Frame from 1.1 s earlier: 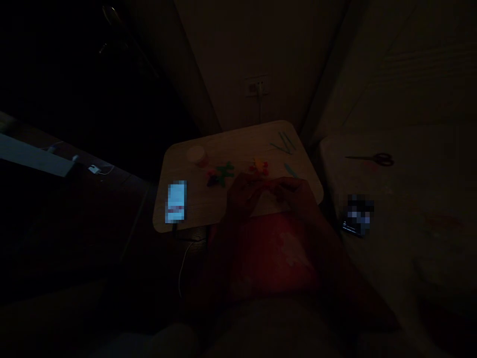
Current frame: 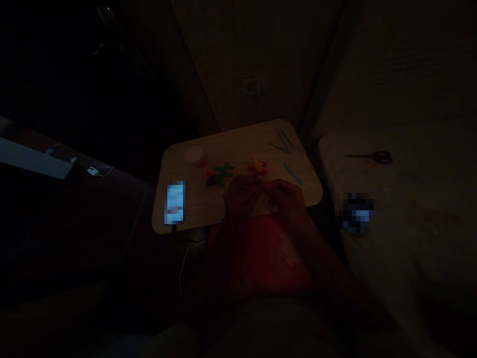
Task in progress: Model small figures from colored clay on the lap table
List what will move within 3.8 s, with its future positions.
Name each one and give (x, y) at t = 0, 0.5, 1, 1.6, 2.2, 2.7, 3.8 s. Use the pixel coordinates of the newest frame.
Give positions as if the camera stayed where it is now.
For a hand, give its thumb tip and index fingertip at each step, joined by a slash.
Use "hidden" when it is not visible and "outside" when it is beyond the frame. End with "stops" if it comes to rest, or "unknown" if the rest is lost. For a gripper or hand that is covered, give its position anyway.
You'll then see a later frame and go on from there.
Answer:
small red clay piece: (264, 184) (285, 177) (282, 167) (279, 169) (271, 178) (269, 179) (265, 177)
yellow-orange clay pieces: (258, 163) (259, 162) (260, 161) (261, 165) (252, 158) (254, 158) (250, 158)
left hand: (264, 190)/(265, 190) (258, 164)/(252, 164) (268, 167)/(260, 163) (269, 171)/(264, 165) (257, 160)/(254, 157) (262, 162)/(258, 156) (258, 160)/(250, 156)
right hand: (265, 186)/(266, 191) (284, 175)/(284, 175) (282, 168)/(281, 166) (281, 168)/(281, 168) (272, 180)/(273, 177) (269, 182)/(272, 179) (264, 179)/(267, 178)

